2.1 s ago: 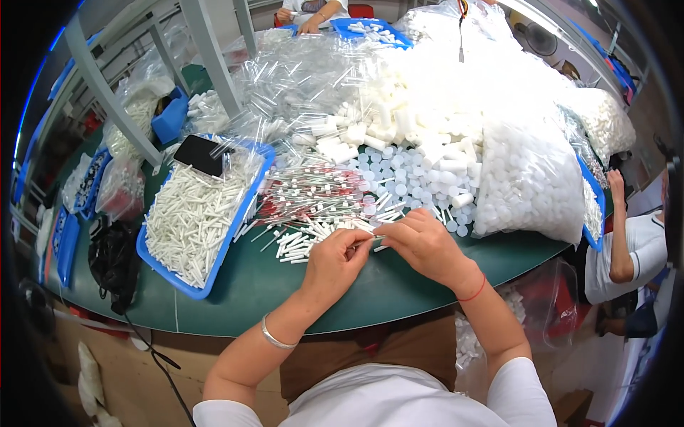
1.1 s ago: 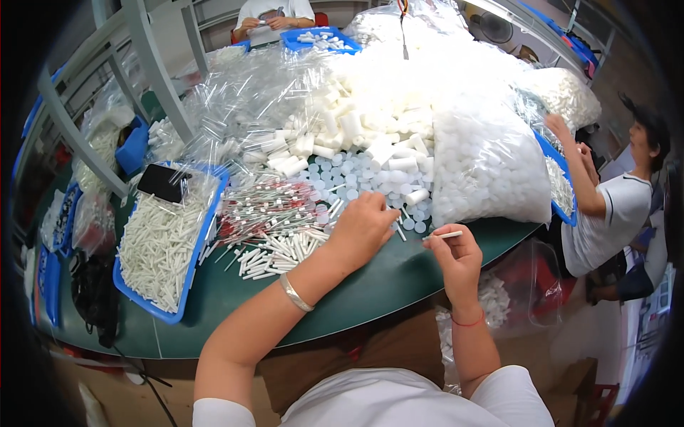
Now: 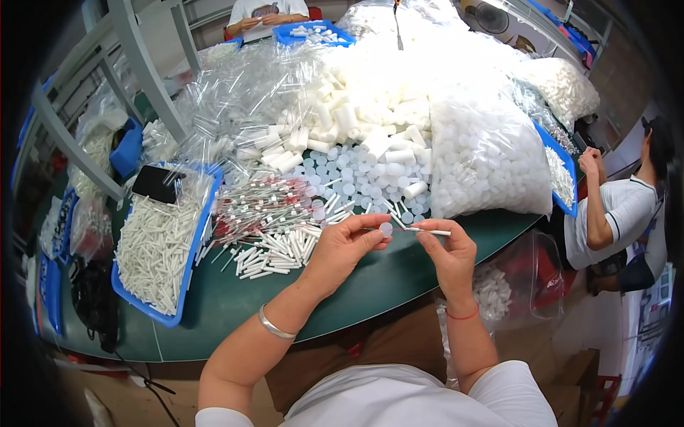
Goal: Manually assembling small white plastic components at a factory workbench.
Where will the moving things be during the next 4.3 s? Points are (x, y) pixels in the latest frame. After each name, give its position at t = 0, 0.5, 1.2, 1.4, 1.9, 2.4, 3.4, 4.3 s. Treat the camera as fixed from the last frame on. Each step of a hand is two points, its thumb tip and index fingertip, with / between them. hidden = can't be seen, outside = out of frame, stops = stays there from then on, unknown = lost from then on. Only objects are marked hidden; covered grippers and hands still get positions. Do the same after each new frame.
red-tipped metal pin: (411, 228) (403, 239) (431, 230) (440, 238) hidden hidden hidden hidden
thin white sleeve: (439, 233) (422, 239) (463, 237) (470, 233) hidden hidden hidden hidden
translucent round cap: (386, 228) (391, 238) (439, 232) (447, 236) hidden hidden hidden hidden
thick white cylinder: (415, 189) (415, 189) (410, 196) (409, 198) (406, 203) (389, 203) (328, 209) (365, 182)
left hand: (380, 233)/(386, 218) (386, 241)/(391, 229) (417, 196)/(418, 183) (409, 194)/(415, 185) (394, 213)/(394, 201) (385, 215)/(383, 200) (330, 217)/(318, 199) (293, 124)/(294, 113)
right hand: (419, 235)/(422, 225) (406, 244)/(406, 236) (446, 231)/(447, 229) (458, 232)/(452, 230) (435, 222)/(428, 214) (404, 210)/(401, 205) (357, 220)/(339, 196) (367, 192)/(363, 173)

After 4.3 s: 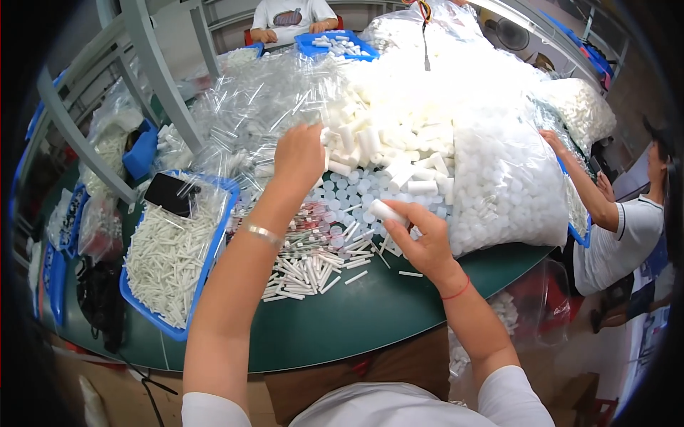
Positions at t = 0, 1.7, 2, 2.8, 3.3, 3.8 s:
thick white cylinder: (387, 212) (366, 264) (379, 310) (418, 350) (414, 348) (409, 352)
left hand: (316, 144)/(318, 132) (352, 247)/(354, 277) (361, 287)/(365, 318) (397, 340)/(420, 331) (398, 336)/(422, 330) (403, 342)/(411, 336)
right hand: (388, 222)/(386, 203) (359, 276)/(349, 248) (369, 323)/(352, 298) (407, 350)/(410, 349) (403, 342)/(406, 345) (419, 337)/(403, 353)

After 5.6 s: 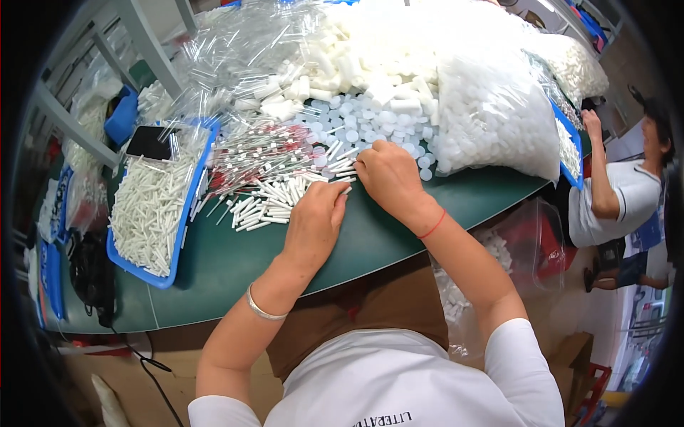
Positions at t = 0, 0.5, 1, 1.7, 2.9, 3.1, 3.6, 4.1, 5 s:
red-tipped metal pin: hidden (371, 176) (365, 190) (414, 190) (405, 197) (406, 197) (401, 205) (385, 198) (399, 138)
thin white sleeve: (346, 190) (355, 191) (356, 193) hidden (430, 202) (431, 202) (424, 206) hidden hidden
translucent round cap: hidden hidden hidden (378, 182) (375, 195) (377, 196) (382, 203) (377, 198) hidden
left hand: (343, 198)/(343, 187) (355, 194)/(357, 191) (357, 199)/(354, 194) (380, 189)/(380, 171) (373, 196)/(380, 188) (372, 196)/(380, 189) (380, 203)/(383, 196) (372, 205)/(374, 192) (352, 102)/(345, 91)
right hand: (358, 163)/(364, 163) (381, 163)/(376, 166) (371, 192)/(369, 190) (420, 192)/(416, 187) (412, 202)/(410, 193) (415, 202)/(412, 193) (407, 209)/(407, 201) (387, 201)/(390, 196) (401, 141)/(398, 143)

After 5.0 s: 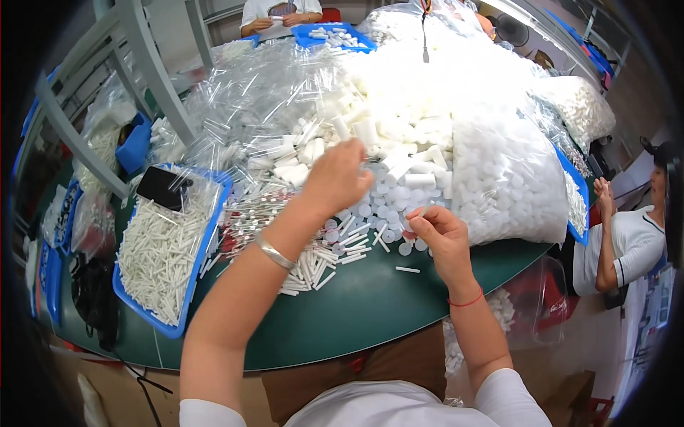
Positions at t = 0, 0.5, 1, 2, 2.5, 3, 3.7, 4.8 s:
red-tipped metal pin: (410, 217) (422, 206) hidden hidden hidden hidden hidden hidden
thick white cylinder: hidden (374, 181) (324, 244) (351, 260) (361, 264) (369, 254) (386, 340) (411, 351)
left hand: (365, 172)/(359, 158) (376, 189)/(365, 182) (334, 253)/(329, 241) (349, 267)/(350, 255) (347, 270)/(344, 238) (352, 265)/(348, 253) (409, 347)/(399, 334) (390, 343)/(415, 334)
right hand: (412, 220)/(409, 221) (416, 213)/(410, 206) (344, 248)/(345, 237) (376, 258)/(359, 243) (367, 272)/(356, 253) (372, 267)/(362, 246) (407, 350)/(397, 338) (402, 356)/(401, 355)

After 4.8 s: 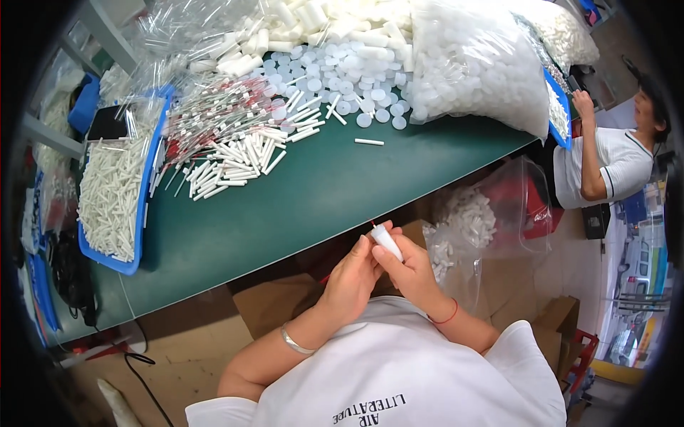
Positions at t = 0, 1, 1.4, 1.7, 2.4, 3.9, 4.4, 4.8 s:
translucent round cap: (378, 232) (379, 226) (379, 223) (382, 221) (398, 248) hidden hidden hidden
thick white cylinder: (388, 244) (382, 243) (383, 241) (388, 240) (400, 268) hidden hidden hidden
left hand: (362, 234)/(391, 225) (366, 241)/(383, 226) (369, 238)/(388, 231) (365, 230)/(380, 241) (392, 245)/(400, 257) (273, 170)/(271, 163) (271, 168)/(268, 160) (284, 157)/(288, 134)
right hand: (378, 251)/(377, 251) (384, 232)/(375, 252) (391, 225)/(373, 250) (398, 221)/(382, 245) (397, 289)/(402, 237) (247, 103)/(246, 100) (308, 143)/(306, 137) (315, 146)/(314, 140)

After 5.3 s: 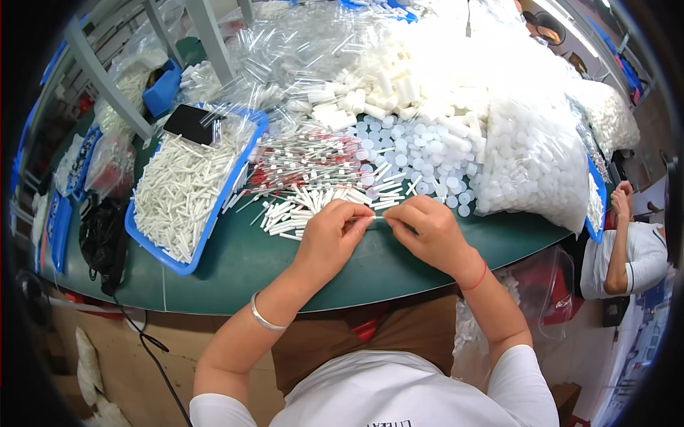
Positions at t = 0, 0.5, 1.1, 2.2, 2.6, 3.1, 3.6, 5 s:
red-tipped metal pin: (381, 218) (401, 243) (460, 209) (441, 218) (441, 220) (431, 227) (432, 204) hidden
thin white sleeve: (370, 218) (393, 244) (486, 213) (469, 220) (469, 222) (453, 228) (449, 203) hidden
translucent round cap: hidden hidden hidden (415, 217) (416, 219) (422, 226) (424, 206) hidden
left hand: (366, 222)/(367, 212) (391, 245)/(387, 238) (429, 207)/(431, 201) (412, 223)/(416, 205) (415, 223)/(419, 206) (418, 227)/(420, 218) (423, 211)/(421, 196) (358, 177)/(361, 162)
right hand: (393, 221)/(393, 216) (403, 247)/(397, 225) (468, 213)/(469, 205) (450, 222)/(449, 214) (451, 223)/(450, 215) (433, 229)/(435, 221) (436, 204)/(432, 199) (368, 169)/(365, 159)

